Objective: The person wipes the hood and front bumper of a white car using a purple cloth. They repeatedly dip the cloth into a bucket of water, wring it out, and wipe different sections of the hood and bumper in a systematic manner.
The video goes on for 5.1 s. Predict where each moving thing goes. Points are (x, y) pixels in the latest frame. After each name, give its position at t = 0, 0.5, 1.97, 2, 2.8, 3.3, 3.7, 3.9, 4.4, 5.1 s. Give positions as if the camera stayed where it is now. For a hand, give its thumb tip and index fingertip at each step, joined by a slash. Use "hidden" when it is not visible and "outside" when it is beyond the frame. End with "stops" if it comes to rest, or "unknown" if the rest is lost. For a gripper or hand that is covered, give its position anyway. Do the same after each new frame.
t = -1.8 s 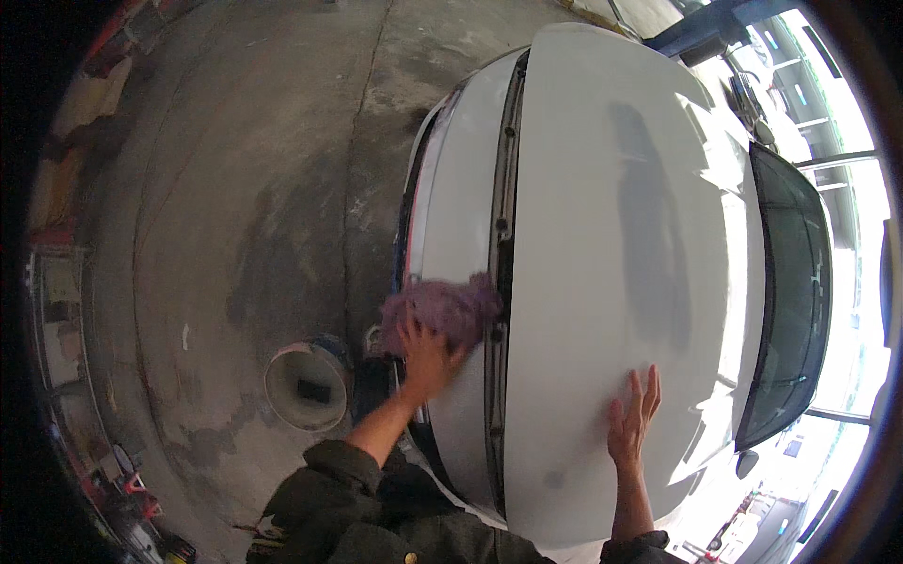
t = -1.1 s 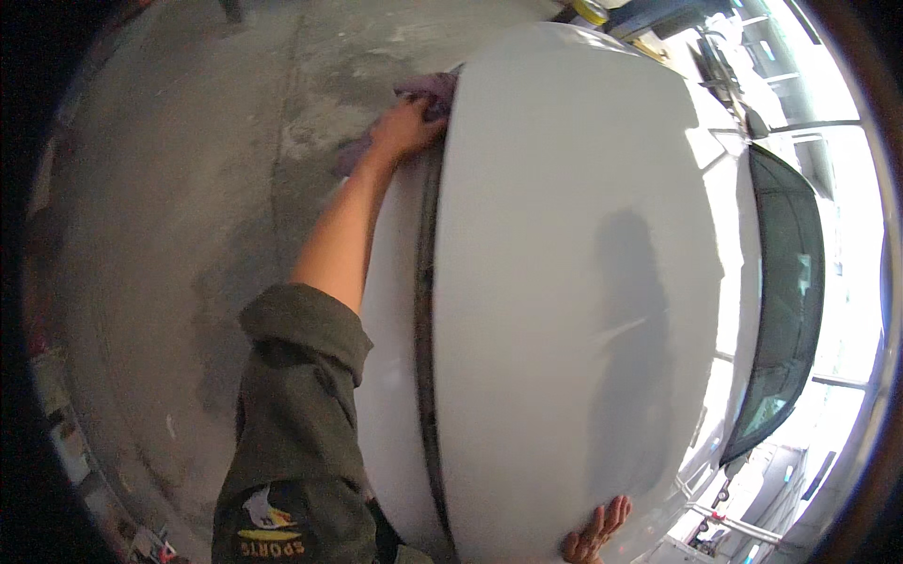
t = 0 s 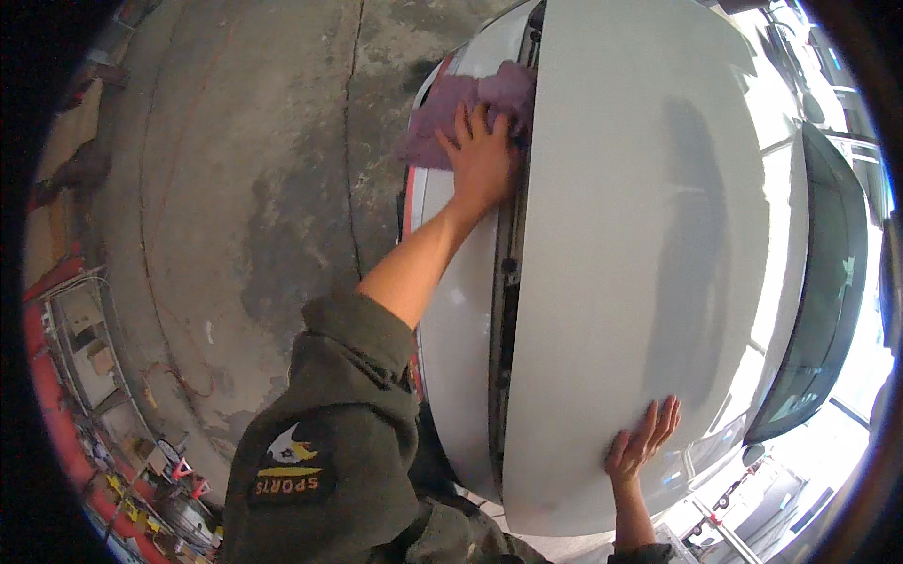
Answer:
purple cloth: (468, 113) (447, 312) (441, 510) (441, 513) (476, 421) (494, 484) (479, 371) (498, 463) (491, 304) (454, 231)
left hand: (509, 146)/(505, 118) (483, 345)/(480, 323) (433, 530)/(439, 507) (431, 533)/(437, 509) (280, 480)/(282, 468) (268, 460)/(270, 452) (253, 417)/(257, 410) (213, 344)/(217, 340) (209, 309)/(215, 309) (218, 279)/(224, 277)
right hand: (628, 430)/(656, 402) (631, 403)/(658, 381) (463, 549)/(467, 530) (459, 543)/(463, 524) (460, 423)/(471, 419) (492, 486)/(511, 485) (468, 382)/(508, 390) (493, 463)/(515, 467) (469, 316)/(509, 324) (442, 262)/(494, 262)

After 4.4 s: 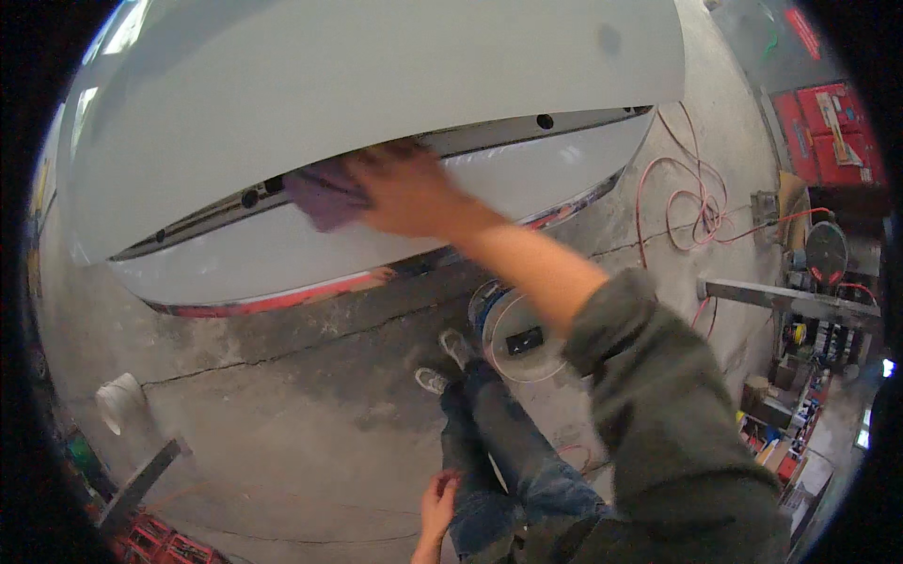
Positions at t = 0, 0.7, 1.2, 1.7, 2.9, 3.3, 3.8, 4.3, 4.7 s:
purple cloth: (336, 189) (287, 249) (242, 236) (351, 216) (113, 260) (160, 265) (174, 267) (300, 342) (283, 395)
left hand: (452, 483)/(454, 475) (414, 477)/(415, 469) (346, 494)/(350, 489) (327, 491)/(332, 486) (301, 493)/(307, 489) (317, 500)/(324, 496) (298, 482)/(304, 477) (325, 429)/(318, 404) (319, 425)/(312, 402)
right hand: (363, 208)/(354, 159) (324, 251)/(302, 197) (261, 244)/(258, 192) (361, 213)/(359, 168) (127, 261)/(116, 227) (169, 254)/(154, 216) (201, 267)/(186, 225) (318, 373)/(319, 347) (313, 421)/(313, 375)

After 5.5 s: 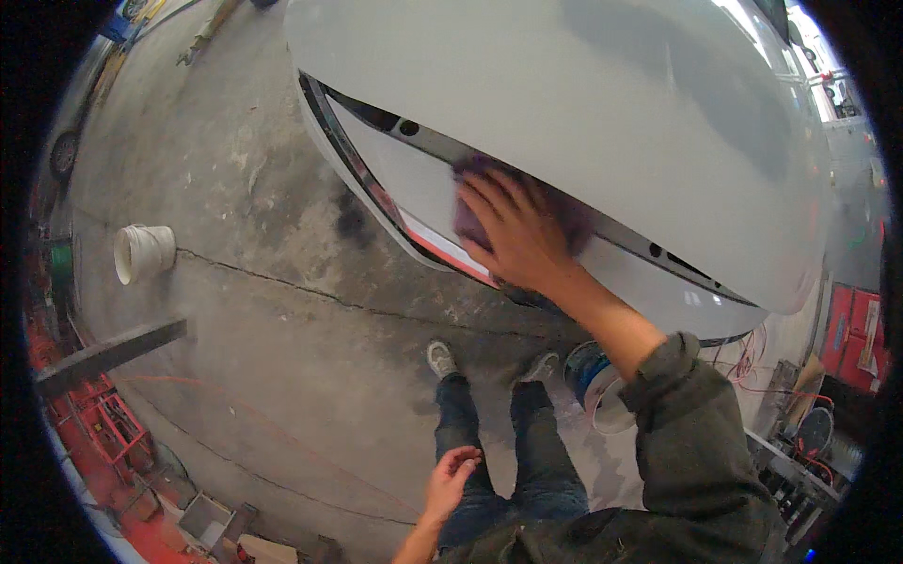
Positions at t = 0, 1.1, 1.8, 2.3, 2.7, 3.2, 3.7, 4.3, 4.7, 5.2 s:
purple cloth: (515, 211) (667, 292) (725, 308) (741, 287) (709, 320) (686, 337) (461, 204) (479, 202) (673, 309) (692, 418)
left hand: (470, 462)/(472, 448) (498, 446)/(496, 437) (563, 414)/(557, 407) (564, 418)/(556, 413) (564, 430)/(560, 424) (519, 438)/(517, 431) (363, 434)/(367, 429) (369, 443)/(372, 434) (459, 451)/(458, 441) (669, 425)/(667, 402)
right hand: (466, 245)/(466, 185) (632, 314)/(645, 277) (714, 297)/(728, 280) (756, 281)/(762, 287) (725, 318)/(725, 328) (680, 319)/(701, 331) (396, 236)/(393, 203) (455, 254)/(440, 223) (636, 341)/(654, 316) (710, 425)/(710, 408)

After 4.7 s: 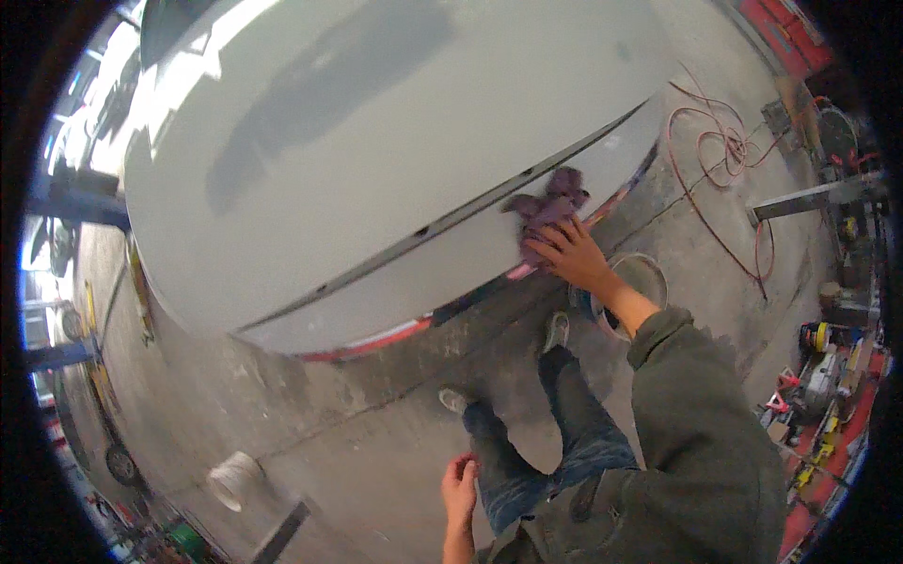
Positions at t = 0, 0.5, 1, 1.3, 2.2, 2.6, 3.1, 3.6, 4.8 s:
purple cloth: (547, 214) (650, 288) (681, 304) (704, 302) (723, 310) (629, 299) (594, 315) (615, 319) (589, 327)
left hand: (470, 462)/(470, 455) (598, 332)/(580, 311) (670, 292)/(655, 275) (728, 282)/(723, 274) (696, 347)/(695, 336) (649, 337)/(639, 319) (620, 344)/(615, 342) (606, 307)/(599, 315) (581, 317)/(580, 318)
right hand: (547, 268)/(530, 241) (686, 271)/(665, 259) (705, 277)/(688, 274) (722, 298)/(706, 300) (741, 308)/(731, 314) (638, 321)/(637, 313) (596, 315)/(596, 309) (623, 311)/(622, 315) (645, 296)/(652, 279)

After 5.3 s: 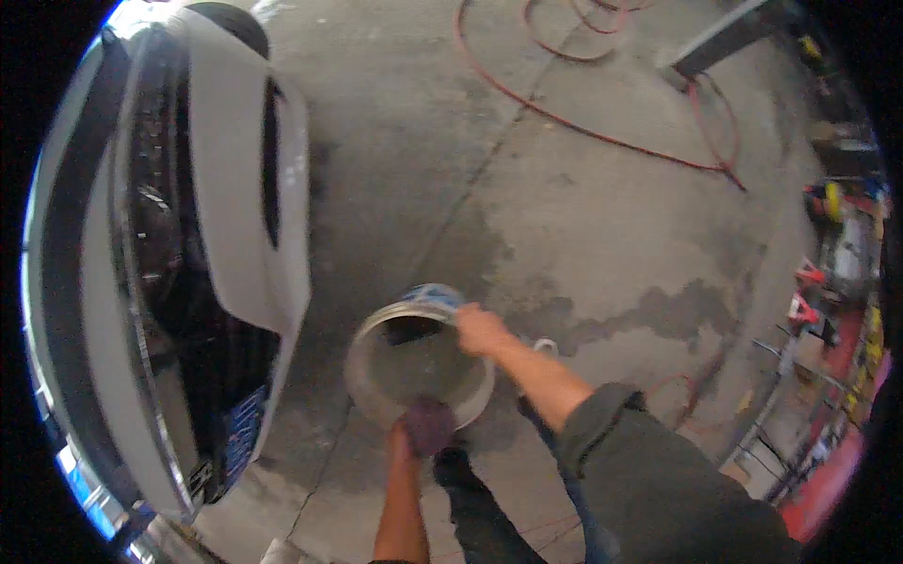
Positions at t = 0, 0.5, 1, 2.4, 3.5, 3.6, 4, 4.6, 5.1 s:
purple cloth: (429, 424) (530, 307) (642, 272) (684, 227) (777, 196) (780, 196) (789, 185) (793, 167) (786, 143)
white bucket with blue label: (420, 365) (561, 254) (653, 213) stops
left hand: (402, 418)/(413, 412) (508, 299)/(508, 290) (629, 264)/(625, 253) (677, 265)/(669, 221) (789, 216)/(786, 180) (790, 214)/(787, 178) (810, 209)/(784, 151) (806, 227)/(766, 139) (813, 188)/(776, 151)
right hand: (467, 338)/(468, 318) (625, 262)/(623, 251) (688, 280)/(655, 278) (704, 242)/(691, 210) (759, 227)/(751, 176) (764, 236)/(752, 186) (785, 210)/(776, 158) (808, 175)/(785, 148) (818, 159)/(787, 139)

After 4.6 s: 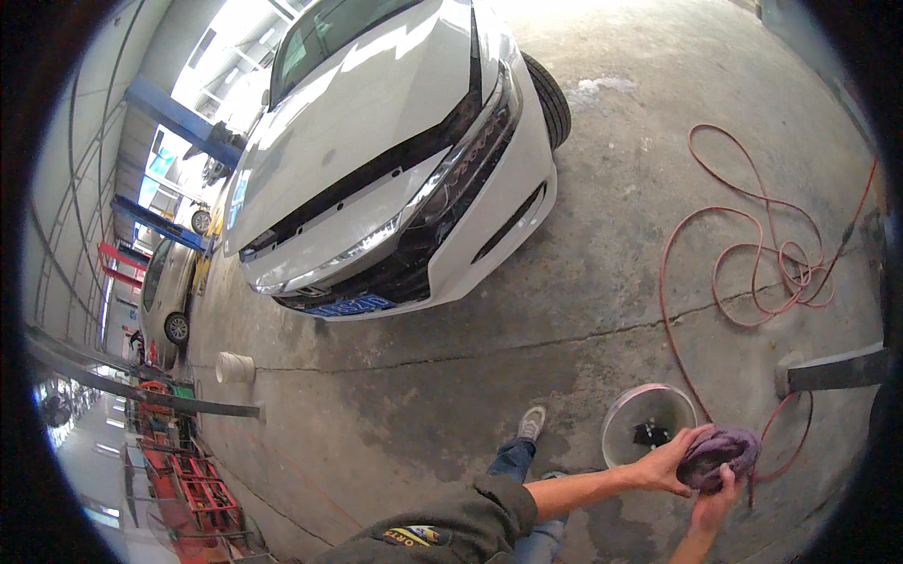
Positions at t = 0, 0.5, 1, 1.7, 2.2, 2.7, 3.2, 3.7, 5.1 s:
purple cloth: (718, 457) (723, 437) (724, 479) (702, 464) (708, 462) (698, 510) (690, 475) (685, 468) (678, 472)
left hand: (688, 492)/(708, 423) (710, 472)/(717, 440) (730, 472)/(729, 496) (671, 480)/(670, 463) (682, 479)/(704, 446) (703, 499)/(695, 527) (668, 477)/(692, 453) (695, 475)/(691, 477) (666, 490)/(663, 471)
right hand: (725, 471)/(736, 450) (746, 470)/(740, 444) (766, 473)/(764, 420) (696, 452)/(720, 448) (739, 460)/(731, 452) (742, 497)/(749, 459) (708, 458)/(709, 463) (744, 482)/(732, 458) (692, 444)/(702, 440)

